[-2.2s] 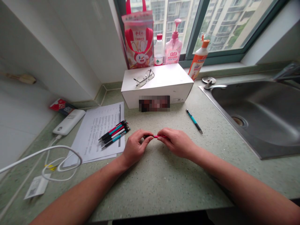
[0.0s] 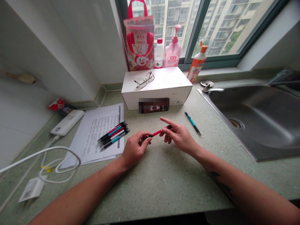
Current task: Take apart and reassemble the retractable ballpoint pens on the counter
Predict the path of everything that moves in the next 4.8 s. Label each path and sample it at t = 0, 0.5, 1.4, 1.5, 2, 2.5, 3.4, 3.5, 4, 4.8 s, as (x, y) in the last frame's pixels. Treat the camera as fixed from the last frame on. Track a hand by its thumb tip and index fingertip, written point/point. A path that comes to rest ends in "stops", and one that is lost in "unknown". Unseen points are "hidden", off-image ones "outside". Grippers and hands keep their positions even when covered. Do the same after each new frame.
red retractable pen: (157, 133) (165, 127) (184, 121) (184, 120) (188, 127) stops
teal retractable pen (barrel): (115, 140) (115, 140) (115, 140) (115, 140) (112, 143) (135, 140) (145, 139) (145, 140) (153, 142) (154, 132)
left hand: (151, 138)/(152, 136) (152, 140)/(153, 137) (143, 135)/(145, 130) (138, 134)/(139, 127) (128, 131)/(131, 129) (145, 138)/(151, 136) (144, 141)/(147, 135) (143, 142)/(146, 135) (152, 143)/(155, 141) (144, 131)/(144, 136)
right hand: (162, 129)/(160, 117) (164, 125)/(163, 125) (179, 125)/(175, 119) (176, 127)/(173, 120) (170, 129)/(168, 124) (167, 131)/(165, 126) (158, 140)/(155, 136) (159, 139)/(156, 135) (155, 142)/(155, 142) (161, 132)/(158, 132)

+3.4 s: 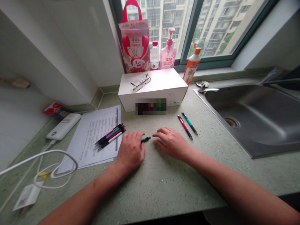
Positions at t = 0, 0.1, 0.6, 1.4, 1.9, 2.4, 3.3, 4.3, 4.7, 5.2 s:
teal retractable pen (barrel): (142, 141) (142, 141) (151, 143) (151, 134) (152, 138) (154, 138) (153, 137) (157, 135) (161, 129) (166, 125)
black pen grip section: hidden hidden hidden hidden hidden hidden hidden (147, 136) (143, 133) (140, 132)
left hand: (142, 143)/(145, 136) (141, 143)/(144, 137) (150, 145)/(153, 142) (141, 132)/(141, 137) (145, 135)/(144, 141) (148, 139)/(147, 137) (147, 138)/(148, 139) (147, 138)/(148, 137) (143, 136)/(146, 134) (140, 134)/(143, 132)
right hand: (156, 141)/(153, 137) (156, 140)/(153, 136) (153, 143)/(153, 143) (158, 133)/(156, 133) (156, 136)/(156, 139) (156, 139)/(156, 138) (155, 139)/(153, 136) (157, 137)/(154, 135) (162, 130)/(156, 129) (167, 126)/(163, 126)

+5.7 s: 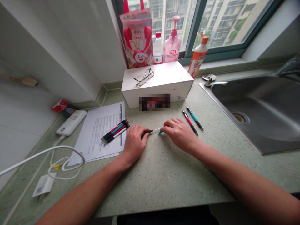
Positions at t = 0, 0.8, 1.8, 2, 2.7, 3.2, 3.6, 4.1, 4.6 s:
black pen grip section: (148, 131) (146, 130) (148, 130) (148, 131) (147, 131) (154, 137) (155, 135) (157, 134) (158, 135)
thin white ink refill: (157, 129) (156, 127) (159, 127) (162, 127) (161, 136) (157, 139) stops
left hand: (148, 133)/(149, 132) (147, 132)/(148, 131) (147, 131)/(148, 131) (147, 132)/(149, 131) (145, 132)/(149, 131) (156, 139)/(155, 138) (153, 135)/(153, 135) stops
right hand: (166, 131)/(161, 132) (165, 130)/(161, 130) (167, 125)/(166, 128) (171, 124)/(169, 125) (169, 132)/(168, 134) (159, 140)/(160, 138) (160, 136)/(161, 136) (159, 137)/(160, 135) (158, 138)/(160, 135)

